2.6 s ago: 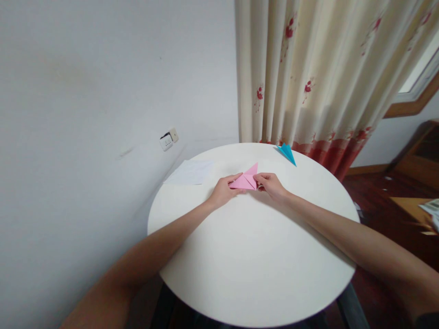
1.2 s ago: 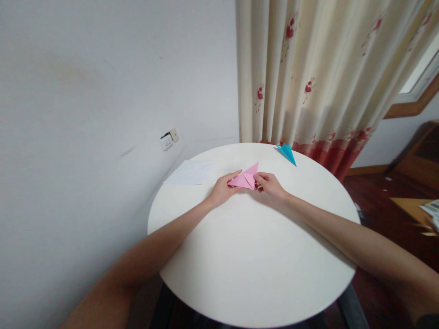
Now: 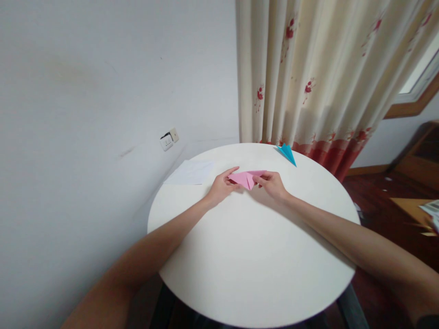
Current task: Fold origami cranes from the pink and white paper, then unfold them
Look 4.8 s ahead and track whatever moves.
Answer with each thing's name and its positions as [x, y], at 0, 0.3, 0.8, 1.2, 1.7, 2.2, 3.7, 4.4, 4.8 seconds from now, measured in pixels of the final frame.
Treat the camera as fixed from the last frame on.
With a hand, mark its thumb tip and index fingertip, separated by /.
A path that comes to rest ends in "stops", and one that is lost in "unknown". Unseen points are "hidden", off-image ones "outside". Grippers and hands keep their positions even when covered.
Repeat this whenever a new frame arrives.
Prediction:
pink origami paper: [246, 179] [246, 183] [245, 192] [245, 193] [244, 193] [244, 192] [245, 183] stops
left hand: [244, 187]/[238, 168] [237, 177]/[234, 169] [237, 179]/[240, 174] [238, 180]/[241, 174] [239, 181]/[240, 174] [240, 179]/[242, 174] [232, 171]/[244, 175] [240, 180]/[239, 175] [238, 177]/[233, 167]
right hand: [253, 178]/[251, 178] [254, 187]/[247, 182] [256, 177]/[250, 180] [251, 190]/[247, 189] [251, 191]/[246, 191] [253, 191]/[250, 195] [254, 177]/[255, 181] [253, 179]/[253, 172] [251, 180]/[254, 183]

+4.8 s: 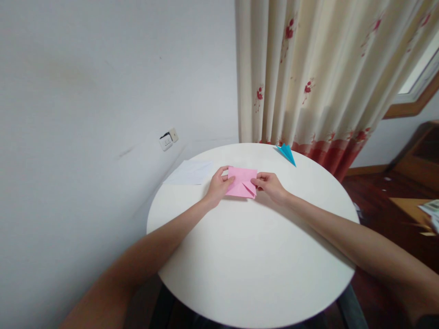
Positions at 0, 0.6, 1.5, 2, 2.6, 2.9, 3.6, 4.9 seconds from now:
left hand: [237, 177]/[233, 167] [244, 187]/[243, 170] [232, 172]/[237, 178] [238, 178]/[235, 168] [235, 173]/[230, 163] [236, 175]/[233, 170] [242, 181]/[239, 165] [236, 179]/[239, 180]
right hand: [251, 181]/[254, 183] [252, 177]/[251, 178] [254, 174]/[253, 181] [256, 175]/[255, 167] [255, 175]/[254, 180] [255, 175]/[254, 167] [254, 181]/[251, 180] [259, 168]/[255, 170]

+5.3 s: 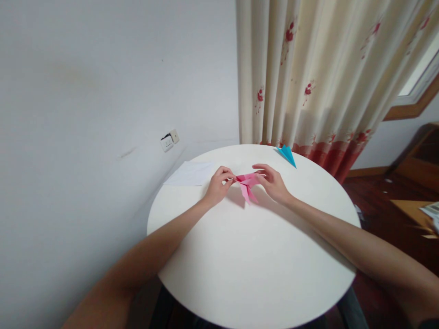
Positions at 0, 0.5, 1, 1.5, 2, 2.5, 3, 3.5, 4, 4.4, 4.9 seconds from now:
pink origami paper: [248, 185] [246, 186] [250, 182] [244, 183] [242, 179] [238, 179] [242, 177] [253, 188] [244, 209] [242, 205] [251, 191]
left hand: [234, 180]/[239, 181] [233, 180]/[237, 180] [233, 179]/[240, 181] [236, 176]/[237, 180] [224, 170]/[222, 176] [220, 169]/[220, 174] [221, 169]/[220, 172] [226, 183]/[232, 176] [243, 198]/[238, 203] [243, 194]/[239, 198] [232, 198]/[229, 201]
right hand: [256, 176]/[253, 169] [253, 181]/[251, 183] [260, 172]/[260, 176] [253, 179]/[255, 165] [264, 172]/[266, 178] [256, 177]/[255, 179] [255, 180]/[256, 181] [270, 174]/[268, 173] [263, 185]/[256, 188] [254, 191]/[255, 189] [262, 174]/[268, 177]

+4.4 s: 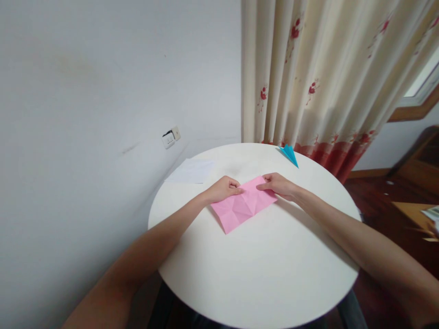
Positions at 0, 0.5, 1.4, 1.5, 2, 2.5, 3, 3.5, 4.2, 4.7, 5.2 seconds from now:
pink origami paper: [244, 203] [253, 189] [245, 198] [243, 200] [241, 190] [241, 186] [241, 185] [246, 185] [247, 185] [249, 173] [250, 183]
left hand: [246, 192]/[241, 196] [234, 195]/[231, 199] [242, 192]/[243, 195] [244, 191]/[242, 197] [239, 181]/[240, 184] [237, 180]/[239, 172] [235, 174]/[236, 171] [254, 194]/[249, 166] [234, 175]/[236, 178] [228, 170]/[236, 172] [224, 176]/[229, 175]
right hand: [257, 189]/[257, 187] [265, 172]/[271, 175] [257, 176]/[260, 178] [255, 177]/[258, 179] [258, 176]/[257, 164] [257, 178]/[254, 169] [257, 179]/[254, 168] [255, 173]/[255, 169] [264, 172]/[272, 154] [262, 174]/[260, 173] [271, 177]/[268, 174]

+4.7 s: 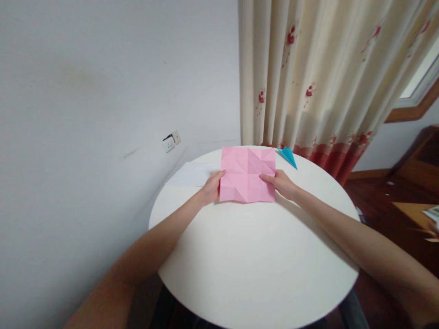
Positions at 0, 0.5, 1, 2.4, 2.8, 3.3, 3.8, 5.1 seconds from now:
pink origami paper: [248, 175] [249, 184] [248, 195] [239, 200] [238, 205] [238, 197] [241, 203] [255, 189]
left hand: [228, 172]/[235, 173] [224, 177]/[229, 177] [232, 177]/[230, 169] [241, 188]/[240, 191] [245, 189]/[241, 194] [241, 181]/[240, 186] [248, 180]/[250, 183] [245, 185]/[245, 181]
right hand: [260, 175]/[259, 174] [270, 178]/[267, 175] [261, 184]/[258, 182] [256, 181]/[252, 171] [253, 181]/[256, 183] [263, 167]/[256, 169] [249, 177]/[254, 189] [252, 179]/[254, 187]

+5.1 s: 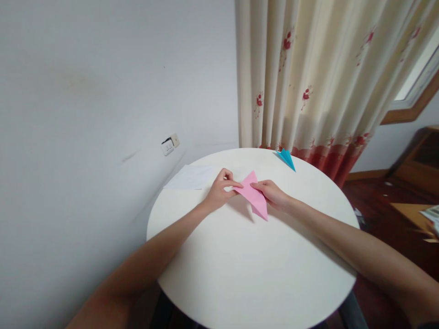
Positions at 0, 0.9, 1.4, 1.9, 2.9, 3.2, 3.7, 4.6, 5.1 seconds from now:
pink origami paper: [253, 195] [243, 192] [245, 188] [245, 188] [249, 195] [244, 190] [244, 199] [242, 201] [251, 210]
left hand: [243, 191]/[243, 187] [238, 182]/[239, 184] [241, 185]/[234, 168] [247, 194]/[241, 174] [243, 187]/[247, 181] [234, 185]/[240, 176] [241, 189]/[245, 190] [231, 177]/[233, 180] [245, 204]/[243, 207]
right hand: [250, 185]/[252, 193] [255, 183]/[258, 187] [250, 184]/[253, 193] [245, 188]/[250, 196] [256, 188]/[252, 186] [256, 190]/[246, 180] [255, 194]/[243, 184] [249, 195]/[255, 198] [247, 195]/[254, 196]

